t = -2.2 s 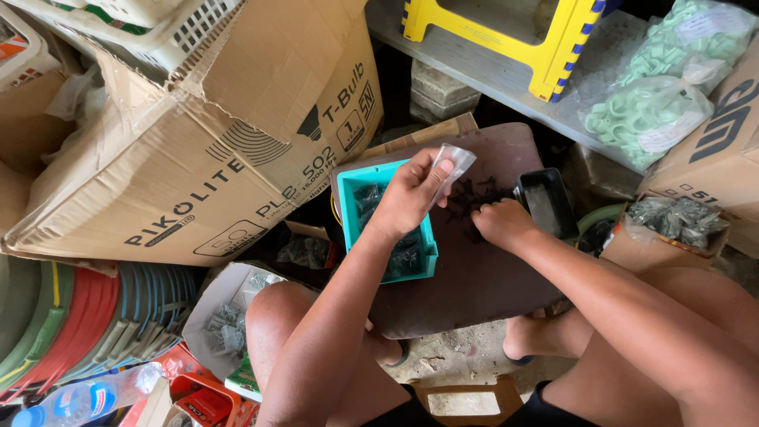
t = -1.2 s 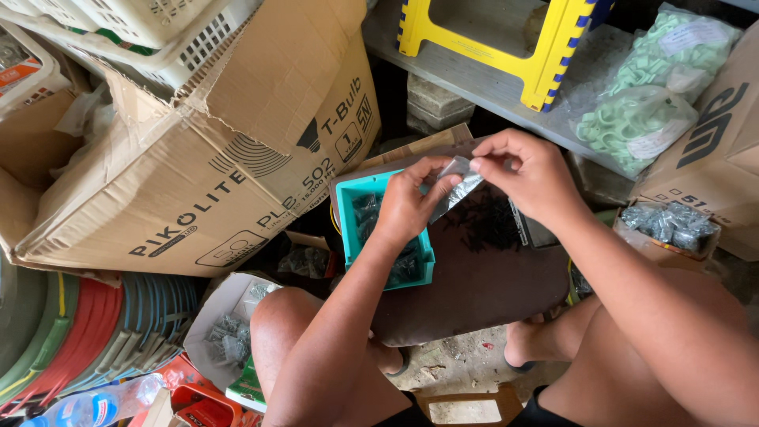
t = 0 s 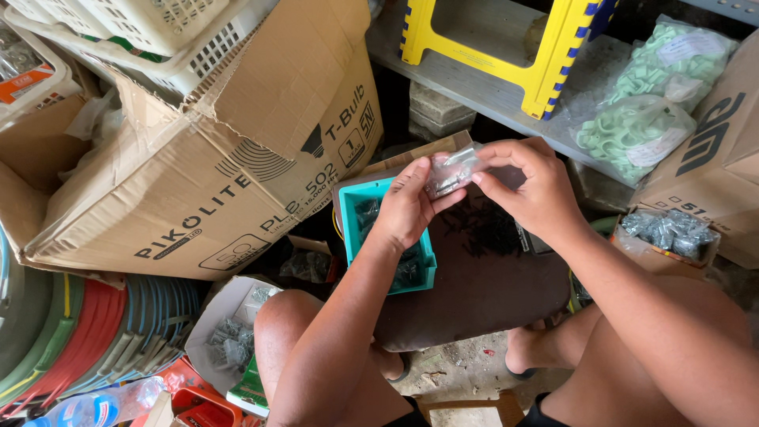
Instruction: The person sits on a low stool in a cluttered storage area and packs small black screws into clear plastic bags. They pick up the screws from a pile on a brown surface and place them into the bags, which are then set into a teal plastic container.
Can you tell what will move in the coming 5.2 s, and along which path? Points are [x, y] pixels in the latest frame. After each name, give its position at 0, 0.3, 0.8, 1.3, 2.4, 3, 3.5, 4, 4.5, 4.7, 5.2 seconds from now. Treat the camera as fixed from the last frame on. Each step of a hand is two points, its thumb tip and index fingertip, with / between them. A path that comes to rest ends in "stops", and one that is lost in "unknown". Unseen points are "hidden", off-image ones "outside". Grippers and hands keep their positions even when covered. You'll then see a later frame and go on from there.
small clear plastic bag: [452, 172] [449, 170] [441, 162] [440, 161] [444, 171] [446, 168] [431, 157] [431, 160] [430, 155] [435, 156] [446, 163]
small black screw: hidden hidden hidden hidden hidden hidden hidden hidden [464, 147] [485, 136] hidden
left hand: [426, 159]/[446, 153] [422, 157]/[439, 148] [405, 153]/[421, 145] [404, 153]/[419, 147] [421, 155]/[436, 154] [419, 159]/[427, 161] [398, 151]/[410, 146] [396, 154]/[408, 149] [396, 150]/[405, 148] [403, 151]/[411, 149] [420, 155]/[427, 157]
right hand: [476, 172]/[478, 156] [479, 169]/[479, 166] [471, 231]/[470, 232] [461, 218]/[457, 213] [460, 180]/[457, 178] [455, 187]/[453, 178] [451, 205]/[446, 207] [458, 226]/[457, 227] [472, 149]/[468, 143] [494, 138]/[491, 118] [463, 167]/[457, 156]

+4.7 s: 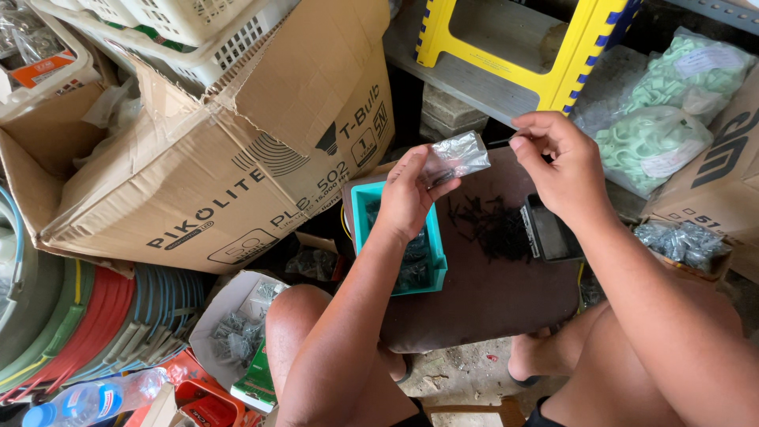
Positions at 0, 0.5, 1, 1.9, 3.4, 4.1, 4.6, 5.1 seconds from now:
small clear plastic bag: [455, 158] [466, 164] [461, 163] [447, 159] [457, 165] [441, 156] stops
left hand: [423, 151]/[431, 150] [439, 156]/[446, 158] [433, 154]/[441, 157] [414, 152]/[425, 149] [430, 155]/[438, 158] [410, 151]/[417, 151] stops
right hand: [517, 141]/[516, 121] [485, 169]/[478, 158] [484, 173]/[483, 161] [471, 230]/[471, 232] [485, 170]/[478, 159] [471, 184]/[473, 178] [450, 214]/[447, 210] [455, 190]/[453, 185]

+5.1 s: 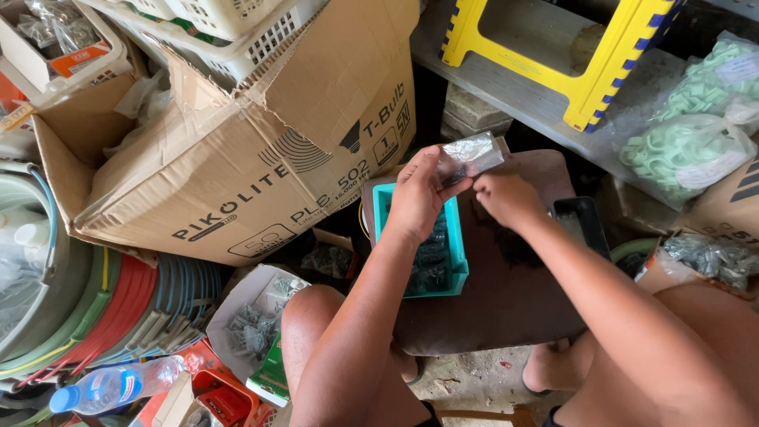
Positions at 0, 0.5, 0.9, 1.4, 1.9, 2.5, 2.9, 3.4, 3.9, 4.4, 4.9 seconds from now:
right hand: [479, 193]/[478, 188] [533, 138]/[534, 124] [497, 168]/[492, 156] [522, 149]/[510, 145] [479, 217]/[475, 217] [484, 219]/[485, 219] [495, 171]/[498, 163] [509, 164]/[503, 155] [508, 172]/[505, 154] [491, 184]/[482, 161] [515, 220]/[511, 218]

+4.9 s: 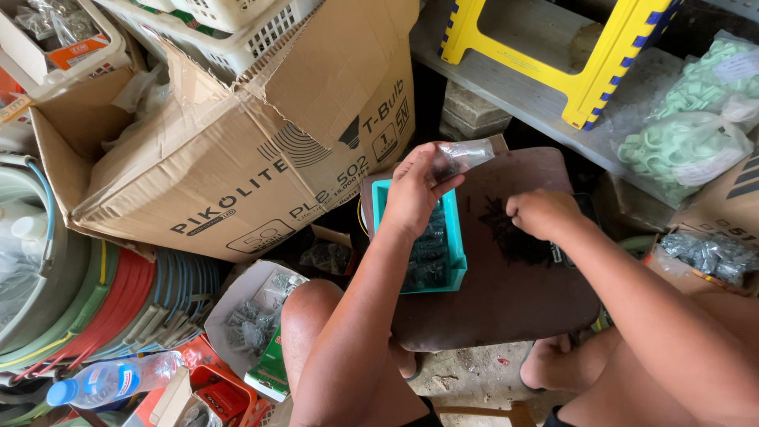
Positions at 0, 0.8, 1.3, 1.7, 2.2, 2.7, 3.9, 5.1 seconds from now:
small clear plastic bag: [463, 158] [465, 159] [477, 160] [482, 161] [482, 163] [482, 166] [466, 157] [473, 156]
left hand: [430, 147]/[443, 143] [433, 148]/[445, 146] [444, 148]/[455, 145] [451, 149]/[461, 146] [454, 150]/[463, 149] [455, 153]/[464, 153] [433, 149]/[445, 145] [441, 148]/[452, 145]
right hand: [514, 217]/[510, 215] [513, 208]/[514, 208] [530, 159]/[528, 151] [537, 145]/[539, 133] [521, 153]/[520, 148] [495, 178]/[489, 169] [468, 212]/[470, 216] [500, 148]/[498, 135]

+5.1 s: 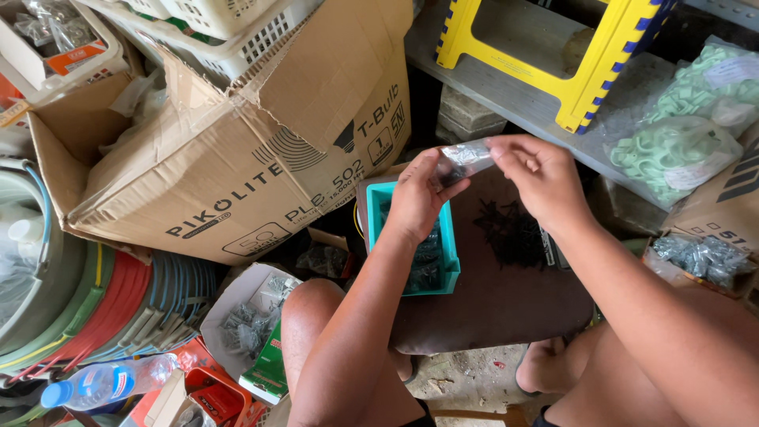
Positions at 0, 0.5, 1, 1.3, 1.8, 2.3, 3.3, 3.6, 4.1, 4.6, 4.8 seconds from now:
small clear plastic bag: [465, 160] [462, 164] [466, 165] [473, 164] [473, 164] [482, 166] [478, 168] [466, 161] [471, 161] stops
left hand: [434, 153]/[445, 149] [433, 155]/[445, 151] [434, 158]/[445, 152] [441, 157]/[452, 152] [442, 157]/[454, 152] [450, 158]/[462, 153] [449, 158]/[460, 156] [434, 154]/[445, 152] [438, 155]/[450, 151] stops
right hand: [490, 152]/[488, 140] [495, 170]/[487, 160] [515, 234]/[511, 234] [510, 228]/[508, 226] [509, 213]/[506, 208] [526, 158]/[528, 144] [502, 175]/[497, 165] [500, 200]/[492, 194] [494, 229]/[488, 230] [505, 207]/[496, 199] [515, 164]/[518, 154]

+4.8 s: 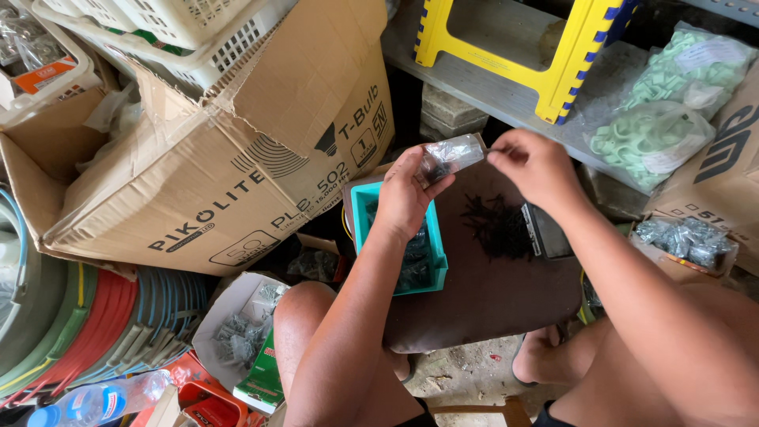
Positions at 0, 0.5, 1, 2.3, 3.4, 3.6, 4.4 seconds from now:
left hand: [419, 151]/[430, 146] [426, 155]/[437, 150] [430, 155]/[443, 152] [415, 155]/[428, 149] [436, 151]/[449, 146] [439, 153]/[454, 148] [422, 152]/[431, 149]
right hand: [493, 158]/[495, 148] [477, 157]/[478, 145] [453, 181]/[442, 168] [481, 216]/[485, 213] [475, 160]/[468, 149] [472, 180]/[464, 164] [477, 215]/[473, 216]

